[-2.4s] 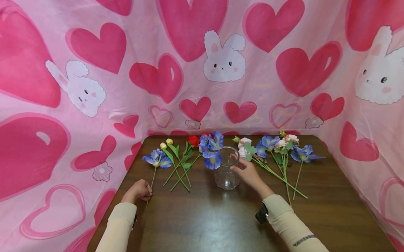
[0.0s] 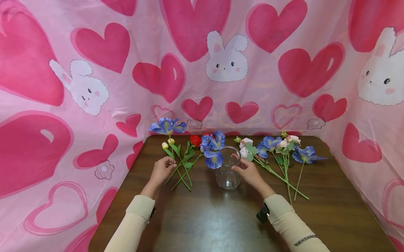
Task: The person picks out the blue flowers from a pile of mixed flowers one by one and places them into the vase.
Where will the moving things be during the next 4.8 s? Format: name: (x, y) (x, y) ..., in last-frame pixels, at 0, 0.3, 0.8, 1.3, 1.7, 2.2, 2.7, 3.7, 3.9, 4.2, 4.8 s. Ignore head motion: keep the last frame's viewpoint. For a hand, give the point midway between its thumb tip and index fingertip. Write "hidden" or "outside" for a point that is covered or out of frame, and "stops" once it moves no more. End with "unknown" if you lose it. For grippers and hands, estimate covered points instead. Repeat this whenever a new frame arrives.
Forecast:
blue iris flower: (169, 130) (175, 126) (183, 122) (192, 116) (200, 112) (218, 110) (232, 111) (242, 114) (243, 115) (243, 115) (247, 111)
left hand: (174, 166) (180, 164) (189, 161) (199, 160) (209, 159) (222, 159) (231, 160) (239, 162) (240, 163) (240, 163) (235, 155)
right hand: (233, 165) (233, 163) (233, 163) (235, 162) (242, 151) (243, 142) (241, 138) (241, 135) (241, 135) (241, 135) (245, 133)

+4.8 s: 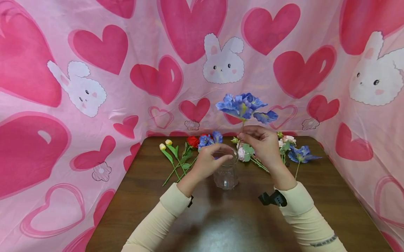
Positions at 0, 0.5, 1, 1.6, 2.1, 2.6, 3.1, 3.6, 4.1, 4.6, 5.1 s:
blue iris flower: (244, 111) (245, 110) (247, 106) (243, 103) (241, 107) (237, 114) (236, 117) (232, 120) (229, 124) (225, 129) (223, 131)
left hand: (232, 154) (207, 138) (194, 143) (200, 156) (215, 166) (222, 167) stops
right hand: (242, 132) (242, 131) (244, 126) (241, 122) (238, 125) (235, 130) (232, 133) (230, 137) (228, 139) (226, 143) (224, 146)

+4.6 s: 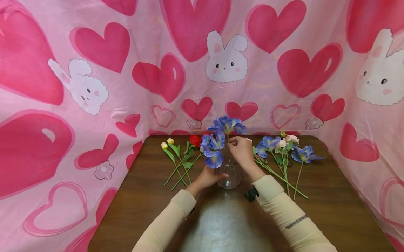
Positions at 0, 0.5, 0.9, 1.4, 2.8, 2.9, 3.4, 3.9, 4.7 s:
blue iris flower: (228, 128) (225, 131) (223, 133) (220, 136) (219, 142) stops
right hand: (229, 143) (227, 145) (226, 147) (224, 150) (225, 154) (225, 154) (227, 154) (230, 149) (244, 140)

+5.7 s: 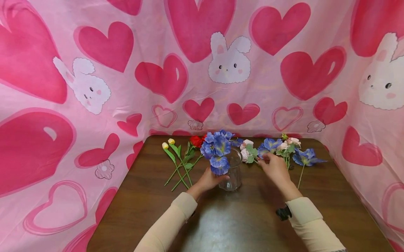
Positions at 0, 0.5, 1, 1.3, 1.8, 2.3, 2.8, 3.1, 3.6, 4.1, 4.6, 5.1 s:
pale pink rose sprig: (255, 159) (255, 159) (255, 159) (255, 159) (255, 159) (255, 159) (259, 159) (259, 160) (259, 160) (256, 164) (254, 166) (253, 167)
right hand: (262, 160) (272, 170) (280, 178) (281, 181) (283, 184) (289, 185) (291, 186) (292, 186) (288, 188) (277, 195) (270, 196) (269, 195)

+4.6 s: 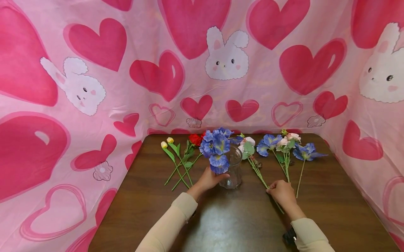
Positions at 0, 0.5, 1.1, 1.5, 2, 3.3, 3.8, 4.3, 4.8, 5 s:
blue iris flower: (306, 154) (306, 154) (306, 154) (306, 154) (306, 154) (305, 153) (306, 151) (310, 144) (310, 134) (308, 129)
right hand: (270, 194) (270, 192) (295, 181) (303, 185) (300, 190) (301, 193) (304, 193) (305, 187) (304, 179) (301, 175)

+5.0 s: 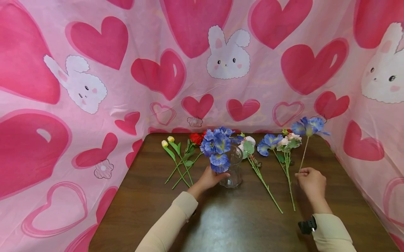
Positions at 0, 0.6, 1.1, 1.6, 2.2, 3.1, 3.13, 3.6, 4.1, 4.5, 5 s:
blue iris flower: (309, 129) (300, 111) (288, 98) (275, 92) (256, 88) (239, 87) (239, 87) (230, 94) (225, 100) (226, 105) (226, 108)
left hand: (227, 168) (227, 168) (227, 167) (227, 169) (223, 168) (198, 142) (198, 141) (209, 129) (228, 128) stops
right hand: (301, 175) (292, 160) (280, 153) (270, 149) (254, 147) (242, 147) (242, 148) (237, 152) (234, 158) (234, 161) (233, 163)

